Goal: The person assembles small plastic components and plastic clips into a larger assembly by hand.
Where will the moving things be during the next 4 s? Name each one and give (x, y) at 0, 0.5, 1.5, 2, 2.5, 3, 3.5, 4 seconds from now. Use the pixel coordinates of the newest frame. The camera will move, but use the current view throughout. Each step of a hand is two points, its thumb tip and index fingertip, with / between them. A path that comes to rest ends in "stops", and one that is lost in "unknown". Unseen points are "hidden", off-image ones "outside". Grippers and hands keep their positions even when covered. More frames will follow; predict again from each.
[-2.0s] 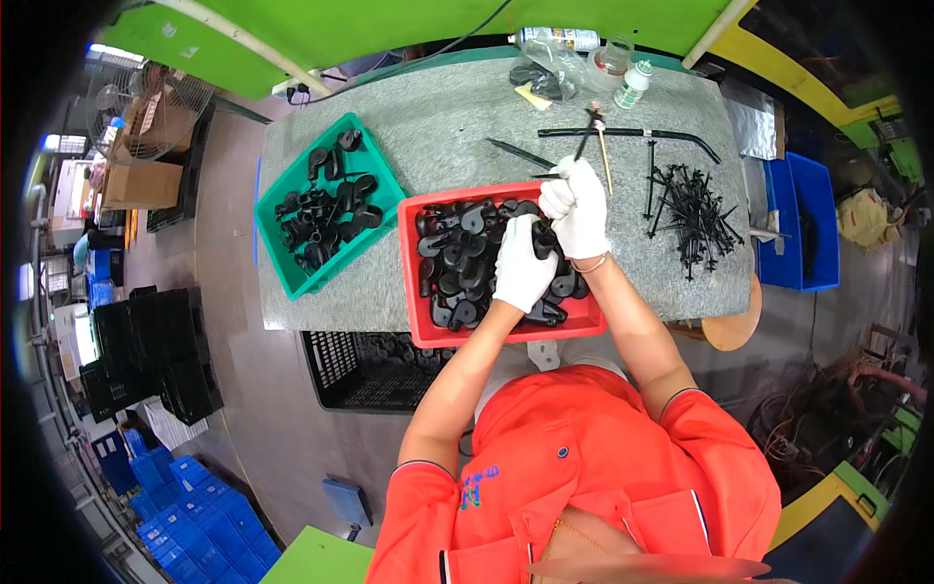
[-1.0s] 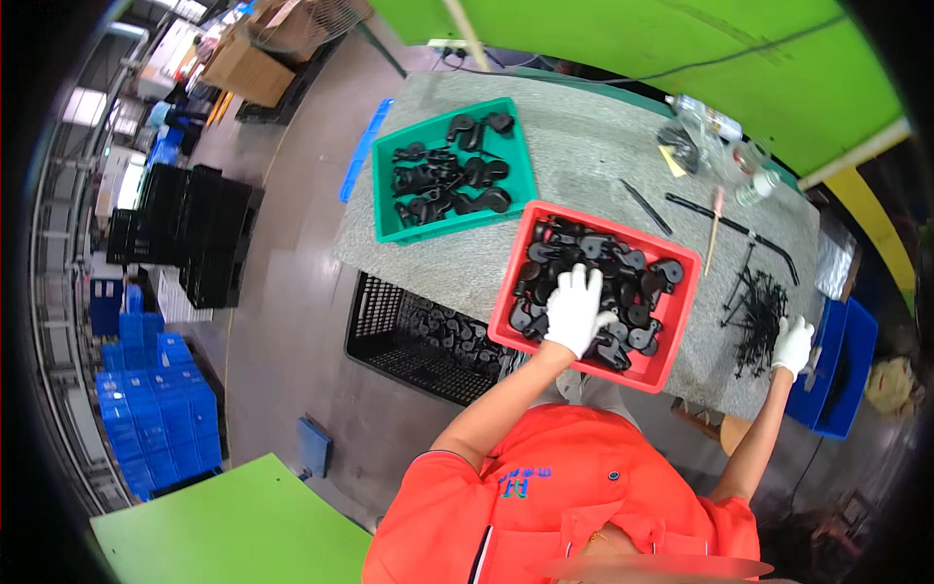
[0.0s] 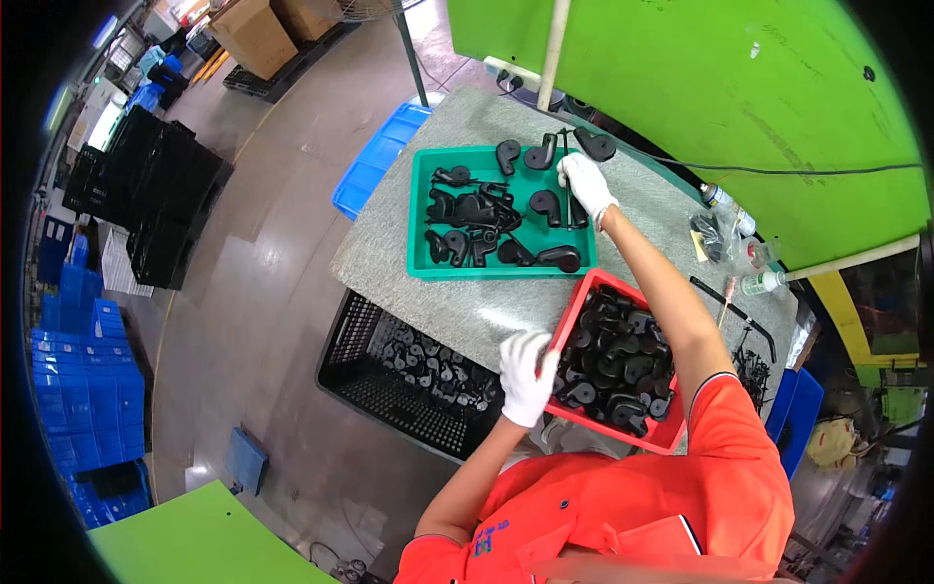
black plastic sprue with molded parts: (568, 178) (637, 325) (654, 344) (668, 339) (652, 315) (701, 312) (726, 327) (724, 335)
left hand: (554, 354)/(546, 338) (632, 350)/(632, 257) (645, 339)/(643, 316) (654, 340)/(659, 322) (638, 299)/(626, 282) (638, 321)/(622, 291) (686, 359)/(684, 350) (674, 351)/(676, 343)
right hand: (564, 162)/(559, 173) (641, 320)/(650, 336) (664, 348)/(657, 356) (670, 348)/(668, 352) (657, 322)/(656, 329) (691, 319)/(688, 322) (750, 320)/(736, 330) (744, 333)/(729, 342)

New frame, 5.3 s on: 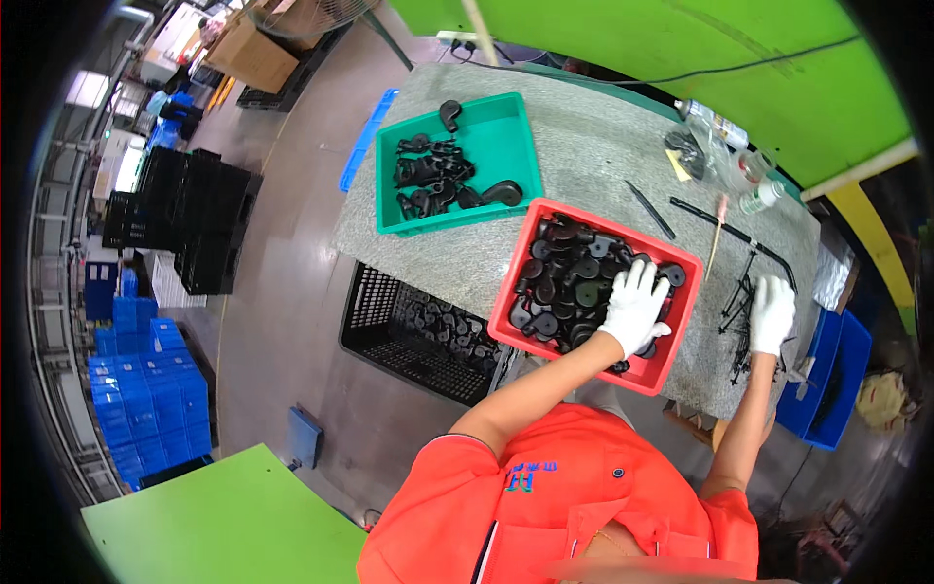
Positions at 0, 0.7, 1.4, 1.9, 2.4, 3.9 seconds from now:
black plastic sprue with molded parts: (474, 194) (480, 176) (551, 199) (639, 276) (656, 283) (654, 263)
left hand: (665, 330)/(665, 281) (505, 277)/(497, 266) (504, 215)/(515, 173) (613, 270)/(605, 240) (635, 283)/(637, 251) (650, 250)/(641, 242)
right hand: (763, 281)/(766, 281) (478, 176)/(488, 171) (568, 205)/(567, 221) (640, 286)/(642, 286) (662, 298)/(654, 301) (652, 275)/(649, 266)

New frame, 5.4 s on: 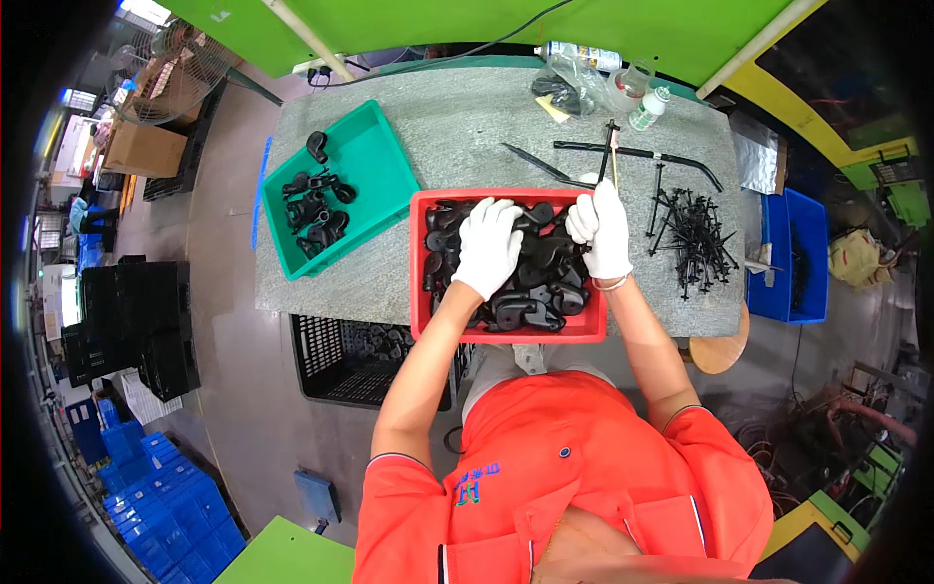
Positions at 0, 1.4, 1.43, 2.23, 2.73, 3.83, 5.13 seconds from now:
black plastic sprue with molded parts: hidden hidden hidden (360, 146) (431, 147) (642, 250) (543, 233)
left hand: (518, 233)/(516, 208) (566, 272)/(551, 244) (557, 272)/(543, 246) (405, 294)/(397, 287) (355, 231)/(301, 219) (468, 233)/(457, 213) (545, 243)/(546, 242)
right hand: (605, 182)/(582, 181) (702, 215)/(704, 208) (674, 208)/(673, 201) (356, 143)/(358, 153) (429, 134)/(424, 152) (638, 239)/(634, 248) (545, 243)/(551, 224)

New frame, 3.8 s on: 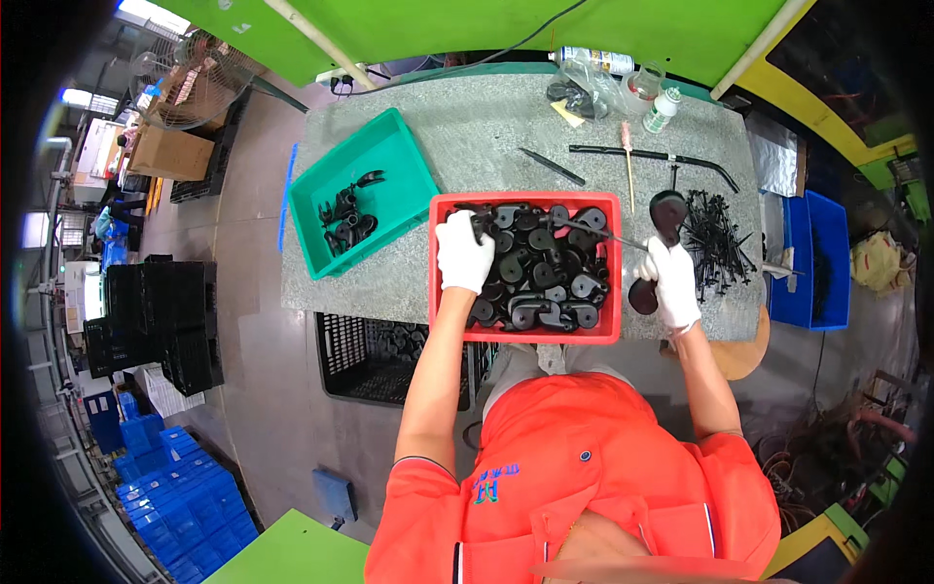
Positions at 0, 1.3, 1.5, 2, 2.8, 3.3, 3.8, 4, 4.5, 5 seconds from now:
black plastic sprue with molded parts: (651, 251) (554, 236) (567, 215) (594, 182) (737, 250) hidden hidden hidden hidden hidden
black plastic sprue with molded parts: hidden hidden hidden hidden hidden (327, 218) (345, 208) (341, 200) (374, 192) (549, 221)
left hand: (482, 236)/(471, 217) (557, 246)/(559, 245) (572, 260)/(562, 228) (584, 246)/(577, 218) (584, 275)/(575, 234) (594, 299)/(577, 254) (457, 301)/(443, 289) (424, 292)/(410, 285) (359, 250)/(305, 238) (519, 246)/(502, 226)
right hand: (647, 240)/(643, 249) (555, 245)/(562, 226) (560, 221)/(553, 223) (597, 176)/(593, 193) (730, 250)/(736, 251) (535, 190)/(535, 187) (357, 205)/(362, 204) (355, 193)/(360, 189) (394, 184)/(406, 184) (556, 232)/(565, 229)

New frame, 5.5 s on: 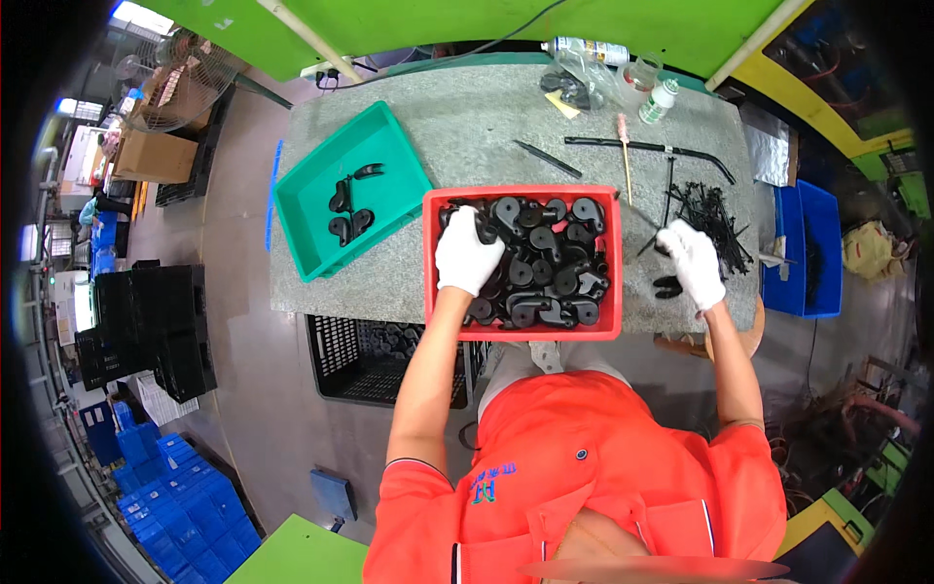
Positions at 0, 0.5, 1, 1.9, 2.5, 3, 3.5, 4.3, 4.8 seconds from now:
black plastic sprue with molded parts: (660, 234) (585, 205) (573, 176) (685, 180) (718, 231) hidden hidden hidden hidden
black plastic sprue with molded parts: (349, 201) (349, 201) (349, 201) (349, 201) (349, 201) (349, 201) (371, 201) (489, 229) (559, 249)
left hand: (504, 236)/(484, 218) (542, 254)/(515, 205) (573, 273)/(553, 226) (578, 275)/(574, 253) (551, 285)/(528, 251) (552, 304)/(532, 269) (435, 315)/(421, 305) (469, 246)/(430, 208) (500, 262)/(487, 241)
right hand: (653, 235)/(656, 243) (590, 209)/(582, 225) (574, 178)/(563, 194) (676, 181)/(664, 190) (713, 238)/(721, 233) (420, 190)/(420, 188) (375, 198)/(371, 193) (500, 237)/(507, 229) (567, 252)/(578, 247)

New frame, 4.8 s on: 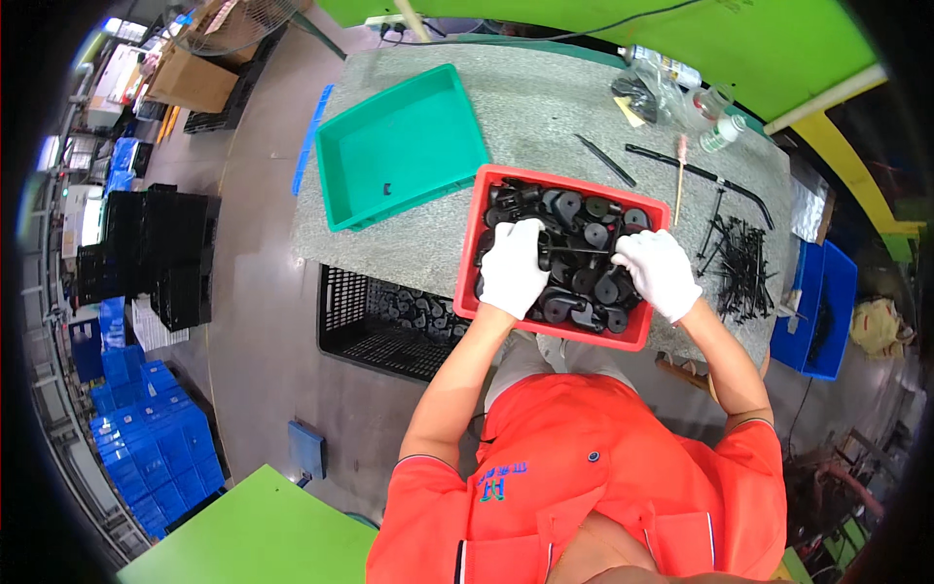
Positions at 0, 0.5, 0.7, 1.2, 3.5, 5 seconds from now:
green plastic tray: (401, 146) (401, 146) (401, 146) (401, 146) (348, 167) (632, 385)
pile of black plastic sprues: (741, 267) (741, 267) (741, 267) (741, 267) (734, 268) (689, 347)
black plastic sprue with molded parts: (610, 254) (640, 254) (626, 213) (613, 192) hidden hidden
left hand: (546, 253)/(540, 230) (513, 259)/(493, 240) (523, 269)/(485, 236) (611, 281)/(585, 213) (365, 207)/(356, 207) (592, 401)/(586, 386)
right hand: (617, 259)/(628, 256) (637, 250)/(637, 262) (626, 219)/(617, 234) (617, 194)/(603, 213) (750, 267)/(774, 254) (679, 365)/(684, 321)

